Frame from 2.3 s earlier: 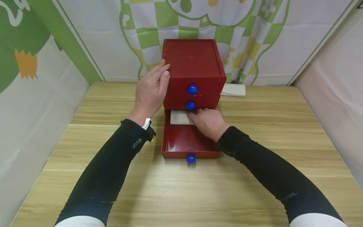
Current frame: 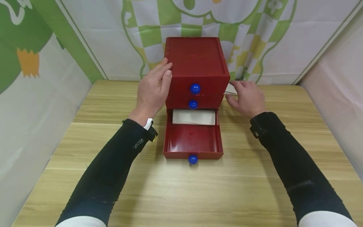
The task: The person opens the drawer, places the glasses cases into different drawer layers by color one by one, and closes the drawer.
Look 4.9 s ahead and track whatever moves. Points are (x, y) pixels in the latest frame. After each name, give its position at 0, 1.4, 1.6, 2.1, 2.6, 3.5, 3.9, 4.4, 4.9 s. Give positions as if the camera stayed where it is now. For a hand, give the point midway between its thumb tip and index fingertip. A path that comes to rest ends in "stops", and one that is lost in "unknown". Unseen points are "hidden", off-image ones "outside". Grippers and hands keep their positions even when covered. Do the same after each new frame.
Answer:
white glasses case: (231, 89) (231, 89) (230, 88) (230, 90) (230, 92) (228, 94) (229, 97) (232, 94) (236, 92)
right hand: (223, 89) (225, 90) (224, 91) (225, 94) (227, 95) (226, 100) (226, 102) (229, 99) (233, 97)

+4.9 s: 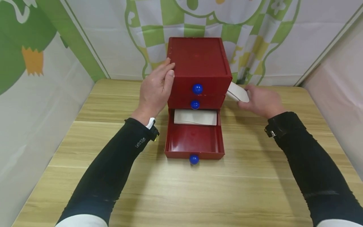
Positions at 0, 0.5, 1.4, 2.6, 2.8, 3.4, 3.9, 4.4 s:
white glasses case: (238, 93) (241, 95) (243, 111) (192, 129) stops
right hand: (235, 98) (241, 101) (245, 114) (196, 129) (192, 130) stops

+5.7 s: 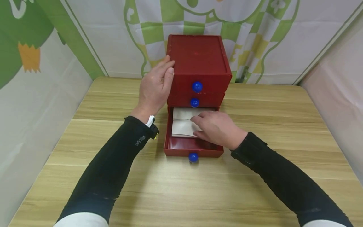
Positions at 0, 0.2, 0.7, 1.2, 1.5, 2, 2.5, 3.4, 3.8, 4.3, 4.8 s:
white glasses case: (192, 129) (192, 129) (192, 129) (192, 129) (192, 129) (195, 129) (195, 125) (195, 114) (194, 111) hidden hidden
red drawer with blue knob: (193, 153) (193, 153) (193, 153) (193, 153) (194, 153) (194, 152) (195, 148) (194, 132) (194, 125) (193, 118) (193, 113)
right hand: (189, 127) (187, 127) (180, 145) (184, 163) (187, 162) (188, 160) (189, 155) (187, 139) (186, 132) (185, 124) (185, 118)

